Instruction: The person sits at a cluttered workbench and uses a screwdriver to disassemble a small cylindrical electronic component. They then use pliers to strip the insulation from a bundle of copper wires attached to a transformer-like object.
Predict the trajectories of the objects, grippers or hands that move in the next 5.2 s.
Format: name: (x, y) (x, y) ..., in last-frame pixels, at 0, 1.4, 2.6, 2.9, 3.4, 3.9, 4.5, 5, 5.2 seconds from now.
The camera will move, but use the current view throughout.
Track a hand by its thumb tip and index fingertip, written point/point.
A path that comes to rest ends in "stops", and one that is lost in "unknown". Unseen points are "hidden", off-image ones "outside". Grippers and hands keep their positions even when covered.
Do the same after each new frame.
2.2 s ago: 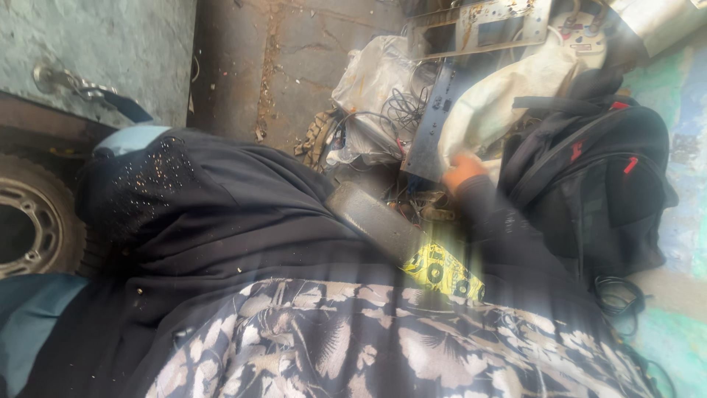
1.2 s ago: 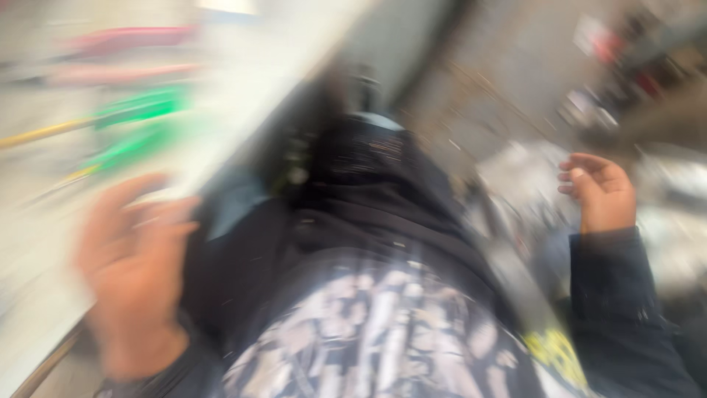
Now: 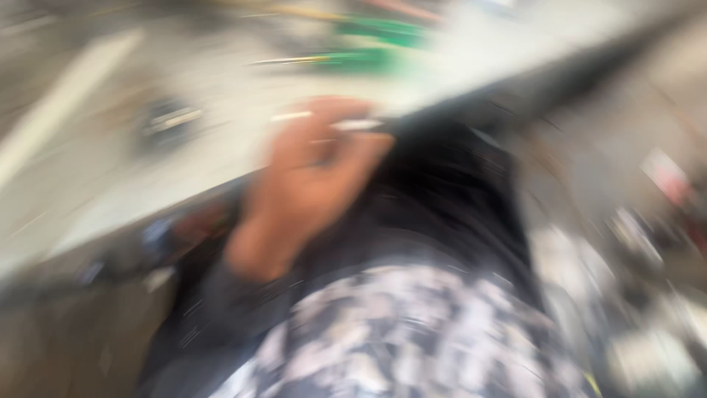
small round black electronic component: hidden (122, 236) (148, 270) (138, 274) (65, 312) (31, 335) (25, 359) (44, 348) (45, 335)
short green-handled screwdriver: (337, 59) (337, 59) (337, 59) (337, 59) (262, 72) (193, 83) (118, 326) (88, 345) (78, 340)
left hand: (380, 148)/(368, 116) (113, 277)/(39, 257) (182, 291)/(104, 253) (181, 294)/(91, 260) (34, 338)/(49, 266) outside/(39, 285) outside/(53, 306) outside/(42, 322) outside/(37, 312)
right hand: (542, 212)/(546, 206) (188, 226)/(146, 193) (186, 258)/(152, 244) (188, 262)/(142, 253) (203, 128)/(166, 102) (216, 91)/(203, 71) (219, 295)/(122, 305) (207, 310)/(114, 317) (204, 305)/(108, 316)

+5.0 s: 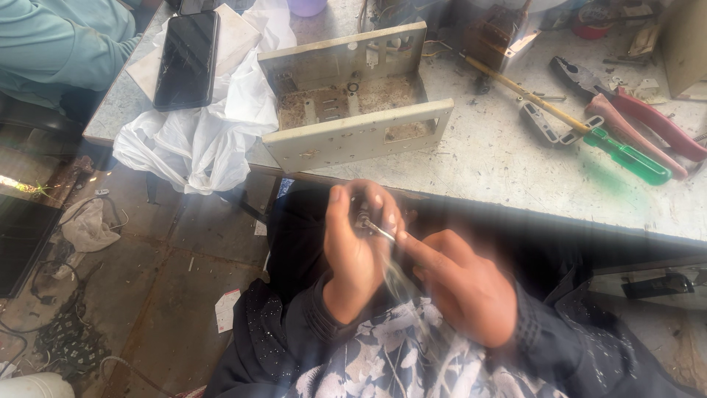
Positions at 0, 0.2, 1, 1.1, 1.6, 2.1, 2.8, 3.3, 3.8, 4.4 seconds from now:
small round black electronic component: (362, 218) (366, 212) (364, 215) (379, 218) (432, 244) (413, 221) (428, 224) (416, 223) (417, 220) (413, 208)
short green-handled screwdriver: (392, 239) (391, 232) (451, 249) (463, 250) (480, 252) (487, 239) outside outside outside (554, 79)
left hand: (333, 189)/(373, 206) (339, 182)/(375, 199) (340, 186)/(377, 205) (356, 188)/(392, 206) (417, 218)/(451, 222) (438, 219)/(444, 216) (457, 232)/(463, 228) (441, 228)/(450, 227) (438, 221)/(449, 222) (395, 185)/(434, 193)
right hand: (426, 277)/(402, 235) (425, 272)/(401, 232) (451, 259)/(438, 235) (455, 255)/(449, 233) (452, 252)/(452, 226) (479, 247)/(471, 220) (686, 193)/(689, 197) outside outside (533, 85)/(541, 73)

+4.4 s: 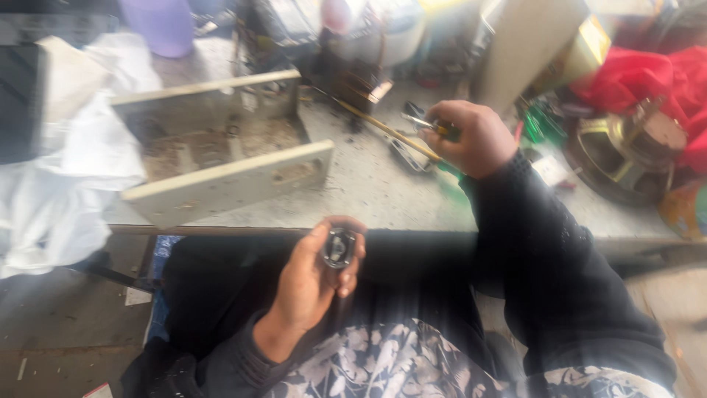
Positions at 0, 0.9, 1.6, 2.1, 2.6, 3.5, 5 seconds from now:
small round black electronic component: (339, 247) (328, 237) (311, 238) (355, 237) (406, 267) (403, 259) (409, 258)
short green-handled screwdriver: (440, 128) hidden (387, 287) (423, 277) (454, 281) (449, 300) (450, 252)
left hand: (320, 226)/(357, 230) (312, 216)/(347, 221) (287, 226)/(318, 225) (330, 228)/(360, 213) (391, 268)/(390, 260) (392, 270)/(409, 243) (401, 281)/(403, 242)
right hand: (426, 132)/(430, 123) (406, 38)/(425, 34) (401, 309)/(369, 260) (404, 285)/(404, 263) (418, 277)/(428, 258) (412, 283)/(415, 271) (430, 265)/(429, 240)

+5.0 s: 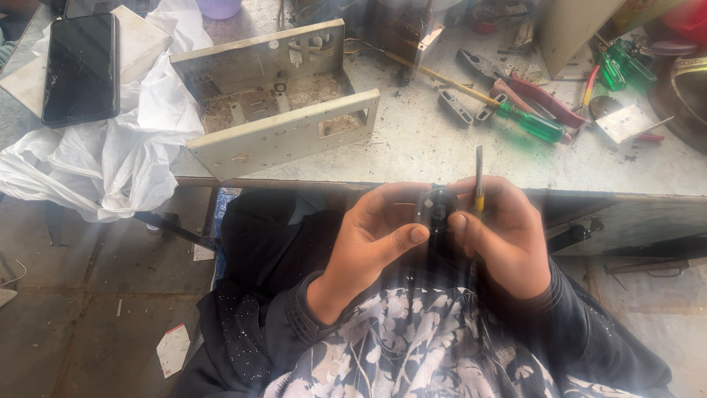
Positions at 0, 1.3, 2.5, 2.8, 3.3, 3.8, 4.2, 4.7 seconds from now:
small round black electronic component: (434, 212) (371, 220) (383, 230) (375, 233) (383, 228) (390, 236) (376, 225) (402, 221)
short green-handled screwdriver: (479, 206) (395, 229) (408, 232) (406, 238) (417, 223) (421, 248) (432, 228) (434, 231)
left hand: (424, 234)/(427, 195) (352, 193)/(386, 213) (364, 224)/(402, 217) (350, 213)/(400, 225) (364, 218)/(399, 216) (382, 205)/(418, 219) (347, 187)/(407, 205) (382, 198)/(420, 199)
right hand: (457, 219)/(456, 194) (433, 256)/(400, 226) (436, 266)/(408, 227) (440, 270)/(409, 234) (449, 253)/(418, 222) (451, 271)/(412, 255) (450, 258)/(427, 225) (422, 242)/(414, 215)

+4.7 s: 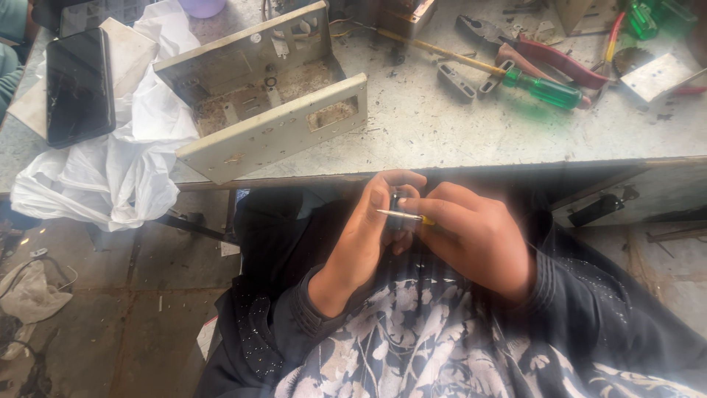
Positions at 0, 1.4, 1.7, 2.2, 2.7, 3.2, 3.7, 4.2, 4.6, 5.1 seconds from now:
small round black electronic component: (398, 210) (397, 193) (396, 193) (401, 183) (404, 194) (421, 196) (422, 194) (429, 194) (421, 204) (420, 202)
short green-handled screwdriver: (426, 221) (530, 122) (490, 146) (476, 136) (491, 114) stops
left hand: (371, 189)/(417, 184) (366, 178)/(404, 169) (365, 179)/(404, 166) (377, 190)/(395, 151) (418, 211)/(399, 170) (432, 218)/(416, 175) (425, 212)/(416, 177) (410, 210)/(410, 189) (405, 215)/(404, 200) (416, 228)/(408, 182)
right hand: (421, 230)/(409, 203) (507, 143)/(530, 85) (487, 168)/(487, 119) (496, 144)/(475, 129) (448, 215)/(438, 185) (446, 198)/(432, 194) (450, 196)/(438, 195) (440, 219)/(437, 209) (442, 224)/(433, 216) (434, 224)/(443, 196)

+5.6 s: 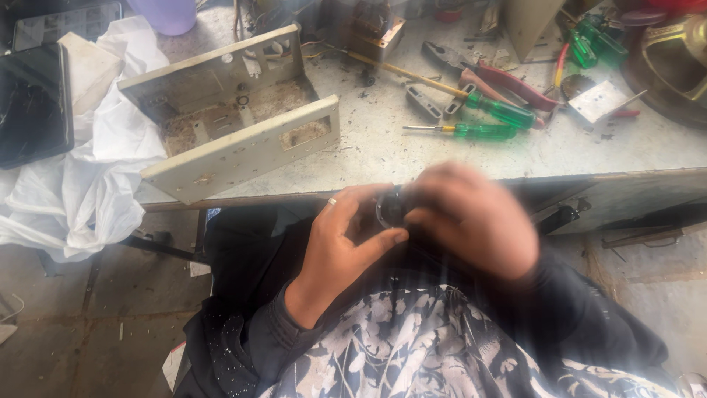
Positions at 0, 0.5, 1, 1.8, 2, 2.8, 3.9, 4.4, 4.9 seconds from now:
small round black electronic component: (392, 208) (383, 182) (387, 182) (387, 182) (387, 181) (381, 192) (391, 198) stops
red-handled pliers: (484, 77) (484, 77) (483, 65) (483, 64) (537, 39) (564, 206) (466, 194) (442, 218) (423, 211)
left hand: (404, 235)/(387, 190) (395, 197)/(377, 166) (397, 195)/(379, 169) (391, 195)/(381, 169) (391, 192)/(381, 167) (369, 182)/(382, 173) (399, 215)/(386, 187) stops
right hand: (420, 214)/(415, 190) (493, 89)/(495, 80) (478, 90)/(484, 79) (486, 68)/(496, 68) (540, 50)/(530, 35) (558, 254)/(497, 206) (493, 265)/(465, 201) (488, 261)/(472, 204) (479, 252)/(458, 206)

